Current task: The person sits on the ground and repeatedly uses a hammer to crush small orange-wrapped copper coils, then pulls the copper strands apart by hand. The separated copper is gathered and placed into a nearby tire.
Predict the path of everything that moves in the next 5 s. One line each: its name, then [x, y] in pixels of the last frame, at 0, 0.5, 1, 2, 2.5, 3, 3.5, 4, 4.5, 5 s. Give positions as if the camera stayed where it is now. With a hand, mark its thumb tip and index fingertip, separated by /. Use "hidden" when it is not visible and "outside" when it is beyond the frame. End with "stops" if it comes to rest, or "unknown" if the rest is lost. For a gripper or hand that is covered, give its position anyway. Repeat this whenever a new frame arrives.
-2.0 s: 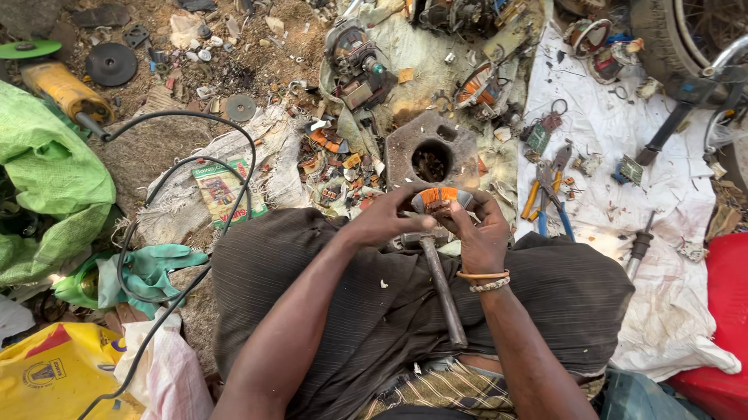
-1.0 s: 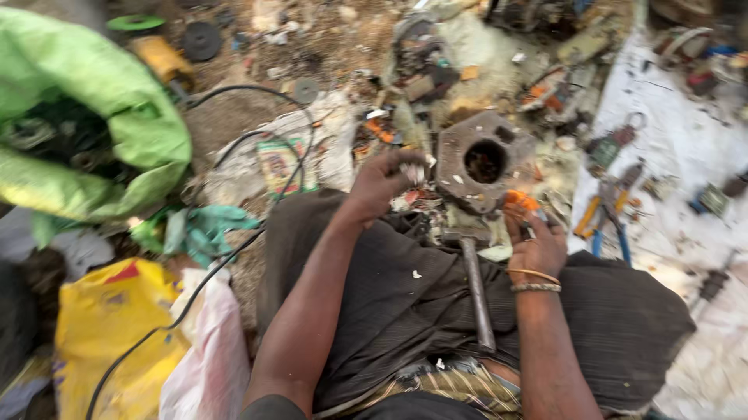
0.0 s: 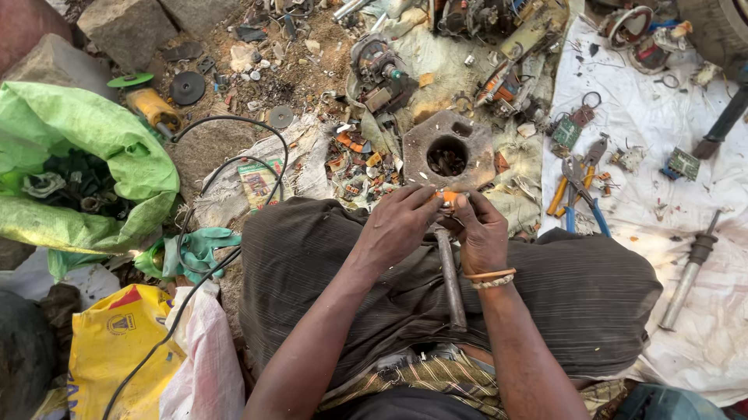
orange copper coil: [450, 198] [442, 206] [445, 206] [447, 214] [445, 216] [466, 223] [482, 230] [494, 204] [505, 199] [495, 211]
dark ferrite core fragment: hidden hidden hidden hidden hidden hidden [427, 219] outside hidden hidden
left hand: [428, 213]/[439, 194] [433, 192]/[429, 188] [427, 219]/[432, 213] [439, 222]/[429, 223] [447, 224]/[445, 203] [463, 233]/[457, 228] [425, 206]/[428, 211] [101, 174]/[40, 154] [179, 221]/[180, 225] [331, 282]/[339, 265]
right hand: [463, 200]/[457, 189] [466, 201]/[457, 193] [457, 203]/[455, 197] [446, 206]/[443, 197] [461, 203]/[438, 202] [480, 200]/[472, 217] [501, 201]/[480, 199] [513, 186]/[491, 179] [525, 183]/[504, 178] [512, 189]/[489, 178]

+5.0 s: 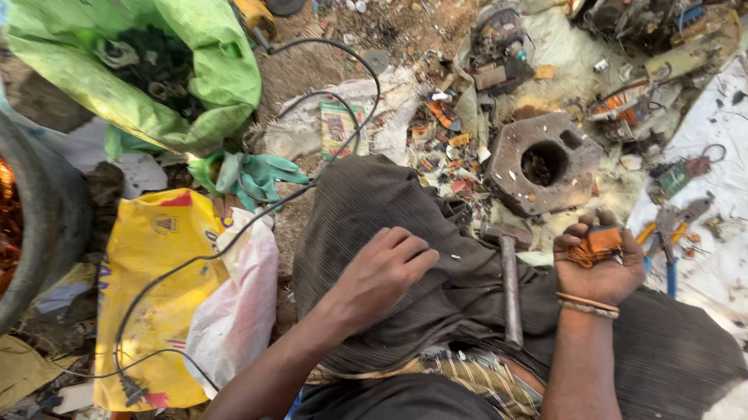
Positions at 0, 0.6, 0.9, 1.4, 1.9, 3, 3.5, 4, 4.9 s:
orange copper coil: [597, 244] [633, 232] [644, 209] [561, 183] [518, 156] [525, 173] [552, 172] [557, 162] [557, 167]
left hand: [416, 263]/[431, 249] [385, 362]/[388, 352] [342, 392]/[344, 385] [554, 175]/[546, 173] [513, 146]/[503, 133] [526, 184]/[518, 159] [554, 168]/[548, 144] [560, 161]/[557, 145] [566, 171]/[557, 145]
right hand: [629, 228]/[606, 208] [672, 222]/[637, 202] [674, 194]/[643, 179] [568, 198]/[588, 171] [550, 182]/[551, 185] [510, 257]/[529, 249] [549, 190]/[554, 183] [561, 185]/[573, 180] [567, 189]/[578, 182]

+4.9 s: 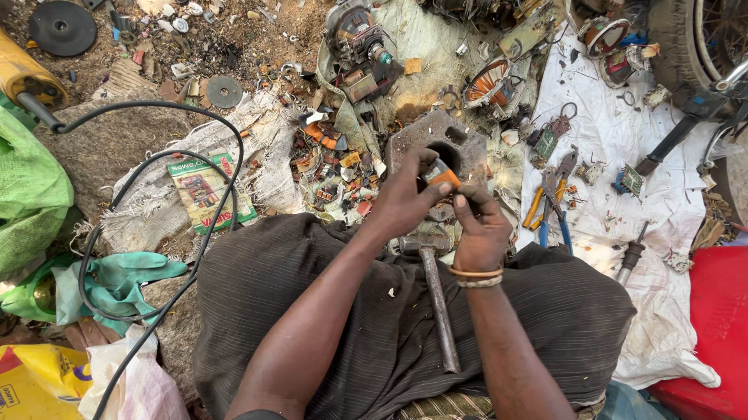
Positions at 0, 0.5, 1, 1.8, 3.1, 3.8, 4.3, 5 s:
metal-handled hammer: [438, 303] [438, 303] [438, 303] [438, 303] [438, 303] [455, 284] [440, 212] [440, 214]
orange copper coil: [441, 177] [439, 175] [448, 194] [436, 181] [420, 175] [414, 174] [410, 186] [403, 181]
left hand: [451, 183]/[434, 153] [445, 174]/[426, 154] [449, 188]/[441, 187] [453, 199]/[450, 191] [415, 169]/[410, 159] [409, 182]/[408, 160] [391, 178]/[397, 150] [398, 198]/[399, 174]
right hand: [456, 198]/[464, 188] [456, 201]/[467, 186] [463, 197]/[476, 184] [478, 189]/[450, 192] [440, 218]/[443, 211] [448, 270]/[448, 262] [434, 235]/[454, 199] [435, 234]/[450, 201]

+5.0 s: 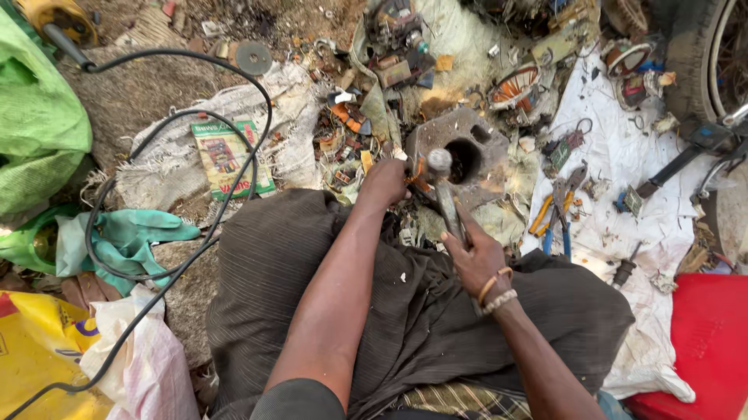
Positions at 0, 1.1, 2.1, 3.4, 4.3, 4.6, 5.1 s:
metal-handled hammer: [450, 212] [464, 299] stops
orange copper coil: [414, 176] [431, 175] hidden [498, 197] [481, 224] [452, 207] [461, 173]
left hand: [408, 193]/[411, 169] [410, 171]/[420, 143] [429, 169]/[429, 157] [477, 185]/[484, 174] [213, 71]/[219, 41] outside [444, 160]/[445, 160]
right hand: [445, 231]/[462, 200] [468, 145]/[469, 139] [311, 67]/[344, 7] [519, 212]/[513, 197] [492, 222]/[486, 209] [452, 215]/[454, 188] [466, 192]/[478, 177]

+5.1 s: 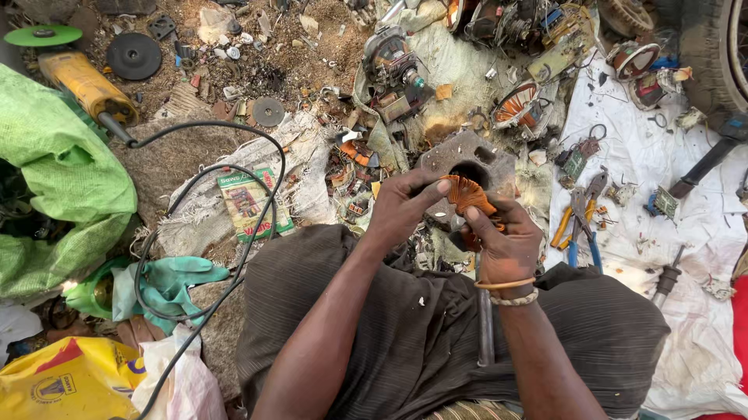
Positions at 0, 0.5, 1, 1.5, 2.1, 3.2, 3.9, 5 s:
orange copper coil: [467, 195] [463, 201] [476, 209] [477, 208] [477, 209] [457, 217] [464, 203] [448, 210]
left hand: [448, 184]/[451, 184] [455, 190]/[458, 180] [453, 199]/[449, 201] [453, 205]/[447, 203] [454, 210]/[451, 201] [436, 187]/[439, 189] [90, 160]/[77, 141] [436, 182]/[431, 182]
right hand: [475, 212]/[486, 196] [465, 208]/[476, 181] [490, 196]/[493, 188] [488, 196]/[490, 188] [481, 198]/[484, 188] [474, 201]/[479, 191] [481, 202]/[467, 198] [468, 221]/[468, 207]

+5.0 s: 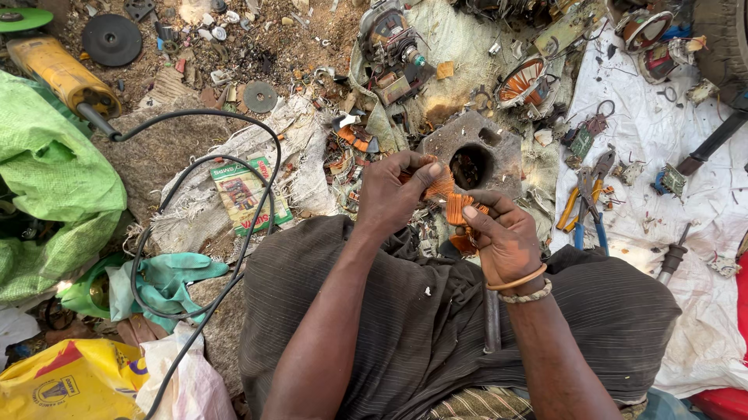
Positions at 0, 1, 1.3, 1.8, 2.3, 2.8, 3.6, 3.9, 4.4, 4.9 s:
orange copper coil: [451, 198] [454, 200] [454, 195] [468, 202] [471, 202] [482, 200] [455, 183] [476, 193] [468, 210] [479, 206]
left hand: [438, 169]/[433, 170] [453, 207]/[453, 181] [447, 173]/[443, 166] [458, 192]/[456, 184] [464, 190]/[459, 186] [462, 191]/[457, 185] [305, 117]/[307, 96] [462, 187]/[457, 184] [470, 197]/[468, 191] [479, 202]/[471, 194]
right hand: [472, 210]/[471, 194] [455, 219]/[471, 189] [455, 215]/[474, 194] [462, 206]/[468, 192] [465, 204]/[471, 192] [474, 201]/[478, 186] [469, 209]/[473, 177] [479, 209]/[492, 185] [484, 208]/[487, 194] [498, 201]/[504, 184]

